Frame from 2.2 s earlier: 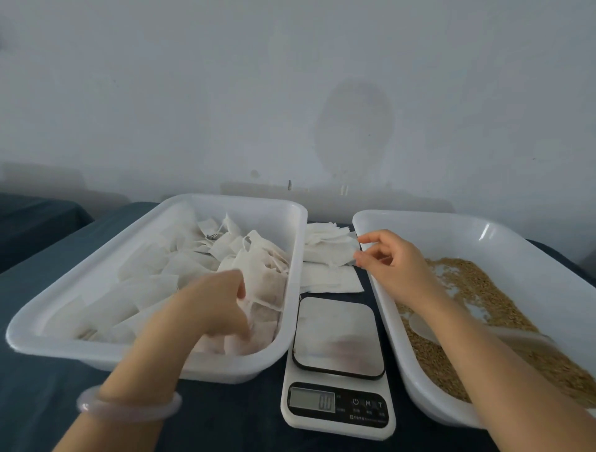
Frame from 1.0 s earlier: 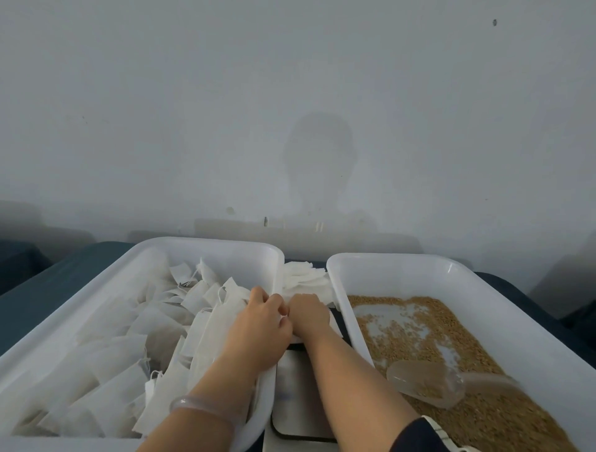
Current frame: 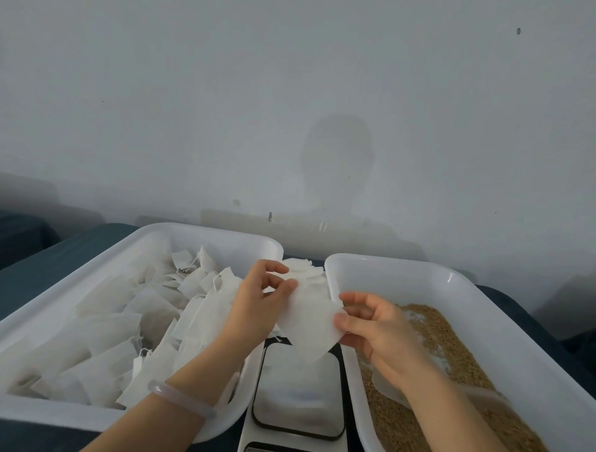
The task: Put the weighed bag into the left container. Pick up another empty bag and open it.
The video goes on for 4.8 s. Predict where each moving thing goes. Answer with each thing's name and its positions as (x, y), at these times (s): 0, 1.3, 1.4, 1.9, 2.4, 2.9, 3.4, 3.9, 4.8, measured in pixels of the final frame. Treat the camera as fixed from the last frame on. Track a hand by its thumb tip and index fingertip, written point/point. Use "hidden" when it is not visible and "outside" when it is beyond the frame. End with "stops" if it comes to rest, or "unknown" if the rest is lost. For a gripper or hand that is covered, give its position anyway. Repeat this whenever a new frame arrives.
clear plastic scoop: (438, 391) (438, 391) (438, 391) (438, 391) (438, 391) (438, 391) (426, 389) (435, 405) (519, 353)
white filter bag: (310, 322) (310, 317) (309, 321) (319, 321) (320, 330) (310, 323) (309, 325) (311, 326) (386, 341)
left hand: (296, 281)/(291, 272) (309, 319)/(295, 322) (299, 322)/(295, 320) (305, 326)/(298, 319) (327, 365)/(329, 286) (327, 352)/(308, 315) (328, 354)/(316, 319) (327, 350)/(310, 326) (408, 371)/(391, 324)
right hand: (333, 316)/(336, 298) (321, 307)/(317, 321) (321, 311)/(317, 319) (328, 318)/(315, 317) (313, 333)/(326, 351) (413, 301)/(415, 298) (446, 372)/(441, 364) (450, 400)/(432, 380) (537, 356)/(514, 329)

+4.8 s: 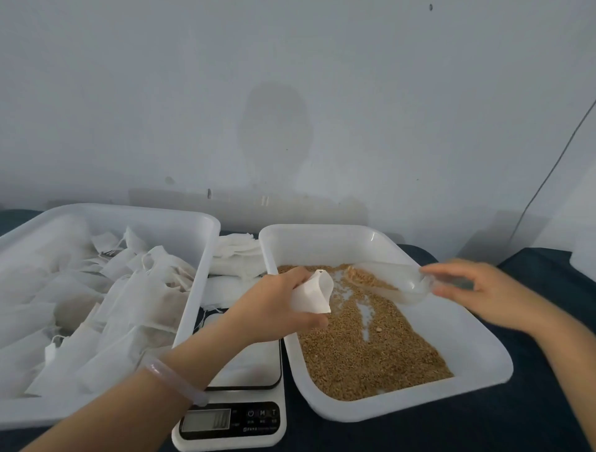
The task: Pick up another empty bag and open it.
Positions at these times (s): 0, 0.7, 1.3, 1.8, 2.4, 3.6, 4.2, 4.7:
clear plastic scoop: (402, 281) (390, 281) (381, 270) (394, 328) (397, 318) (387, 275) (361, 342) (346, 339)
white filter bag: (312, 294) (337, 310) (331, 301) (326, 290) (332, 295) (337, 308) (335, 310) (323, 299)
left hand: (331, 317)/(318, 280) (356, 329)/(330, 290) (358, 316)/(325, 293) (350, 302)/(326, 287) (346, 307)/(334, 284) (358, 320)/(335, 298) (355, 307)/(339, 292) (331, 259)/(354, 264)
right hand: (431, 289)/(415, 270) (401, 272)/(383, 254) (402, 258)/(388, 236) (407, 319)/(399, 300) (422, 320)/(412, 302) (411, 270)/(398, 250) (378, 347)/(369, 331) (320, 297)/(311, 278)

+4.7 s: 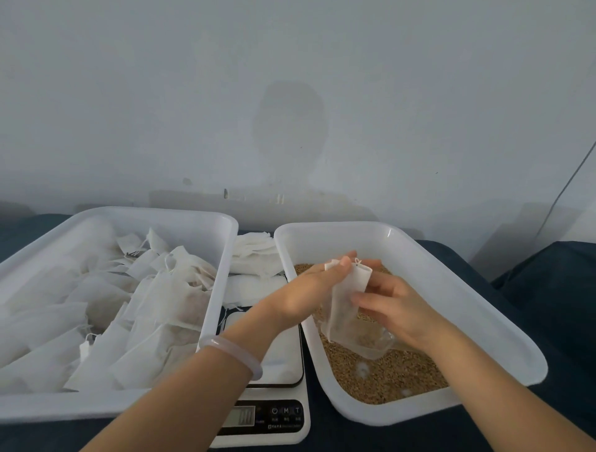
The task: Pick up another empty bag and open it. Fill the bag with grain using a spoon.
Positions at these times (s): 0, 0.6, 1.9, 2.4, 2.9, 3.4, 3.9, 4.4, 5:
clear plastic scoop: (377, 340) (377, 340) (369, 358) (372, 368) (419, 288) (416, 259) (409, 255) (411, 256) (385, 348)
white filter bag: (346, 298) (322, 274) (294, 279) (290, 275) (333, 278) (333, 281) (345, 291) (345, 291) (324, 276)
left hand: (352, 257)/(376, 263) (327, 315)/(332, 290) (299, 303)/(302, 285) (298, 301)/(299, 281) (334, 307)/(331, 280) (337, 298)/(331, 276) (342, 307)/(341, 279) (343, 311)/(342, 283) (340, 303)/(333, 281)
right hand: (342, 296)/(332, 277) (329, 275)/(323, 268) (402, 364)/(382, 342) (410, 361)/(389, 346) (465, 298)/(446, 275) (462, 254)/(441, 234) (450, 238)/(431, 222) (448, 245)/(436, 228) (416, 355)/(404, 335)

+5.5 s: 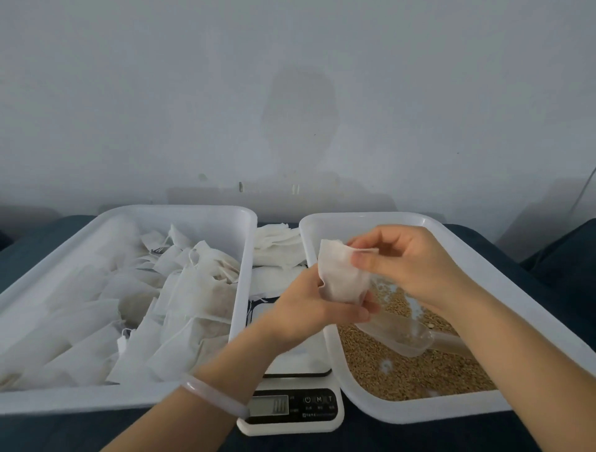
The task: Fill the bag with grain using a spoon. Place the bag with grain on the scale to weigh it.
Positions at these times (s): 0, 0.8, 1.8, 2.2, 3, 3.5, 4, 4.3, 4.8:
white filter bag: (344, 273) (287, 317) (288, 326) (288, 319) stops
left hand: (364, 319)/(368, 290) (283, 310)/(272, 310) (292, 322)/(284, 316) (293, 320)/(290, 310) (289, 317)/(286, 313) (287, 314)/(287, 314) (281, 310)/(279, 315) (285, 302)/(278, 309) (290, 316)/(288, 307)
right hand: (344, 259)/(346, 252) (292, 306)/(307, 318) (296, 319)/(288, 299) (288, 325)/(283, 280) (288, 325)/(282, 284) (290, 322)/(283, 288) (290, 318)/(283, 297) (297, 310)/(292, 310) (289, 328)/(301, 317)

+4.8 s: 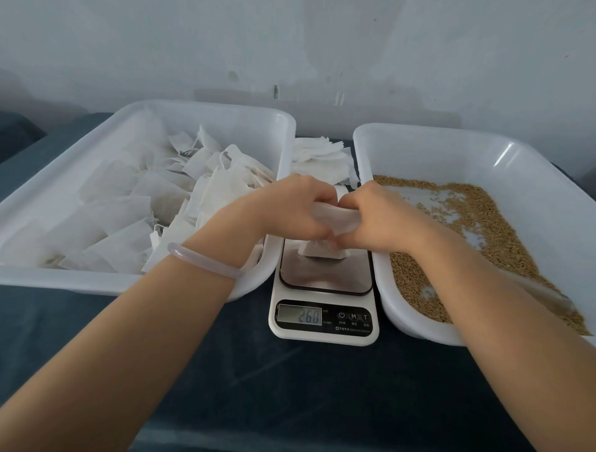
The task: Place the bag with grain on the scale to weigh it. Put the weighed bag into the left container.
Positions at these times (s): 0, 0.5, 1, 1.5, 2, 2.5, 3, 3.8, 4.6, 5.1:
white filter bag: (328, 231) (327, 230) (327, 229) (246, 129) (246, 158) (242, 154) stops
white filter bag: hidden hidden hidden (320, 196) (320, 196) (320, 196) (304, 200) (332, 144) (282, 118) (317, 159)
white filter bag: hidden hidden hidden hidden hidden hidden hidden (332, 196) (323, 180) (337, 194)
left hand: (330, 232)/(330, 221) (330, 232)/(332, 218) (329, 230)/(330, 217) (235, 140)/(232, 138) (240, 169)/(233, 157) (304, 178)/(311, 160) (296, 174)/(302, 158) (325, 158)/(336, 133) (260, 112)/(273, 127) (319, 141)/(306, 154)
right hand: (328, 244)/(343, 233) (326, 244)/(335, 224) (325, 244)/(338, 228) (339, 179)/(352, 155) (341, 182)/(348, 159) (323, 162)/(319, 169) (320, 210)/(320, 213) (345, 164)/(362, 171) (326, 139)/(327, 149) (346, 124)/(331, 89)

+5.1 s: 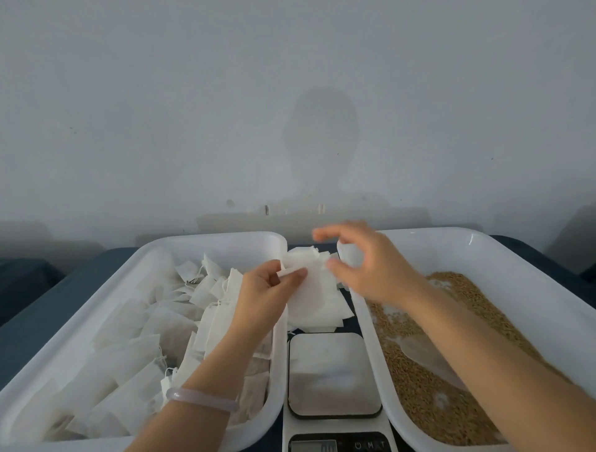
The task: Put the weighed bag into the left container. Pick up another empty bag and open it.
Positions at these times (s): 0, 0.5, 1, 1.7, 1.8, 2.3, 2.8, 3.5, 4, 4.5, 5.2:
clear plastic scoop: (436, 362) (436, 362) (436, 362) (436, 362) (436, 362) (436, 362) (436, 362) (481, 325) (558, 339) (495, 400) (502, 377)
white filter bag: (307, 291) (320, 306) (338, 311) (337, 310) (337, 312) (338, 315) (329, 305) (331, 306) (331, 308) (331, 310) (337, 312)
left hand: (307, 270)/(298, 279) (333, 302)/(321, 300) (332, 316)/(321, 311) (357, 341)/(339, 277) (359, 348)/(341, 271) (358, 340)/(343, 274) (334, 316)/(330, 289) (339, 317)/(332, 295) (340, 315)/(331, 298) (339, 317)/(333, 302) (347, 327)/(332, 298)
right hand: (327, 259)/(310, 235) (332, 304)/(343, 300) (353, 310)/(343, 319) (349, 319)/(342, 319) (351, 321)/(347, 324) (342, 312)/(331, 318) (363, 280)/(356, 271) (527, 345)/(533, 320) outside/(595, 295) (539, 402)/(513, 383) (554, 355)/(523, 334)

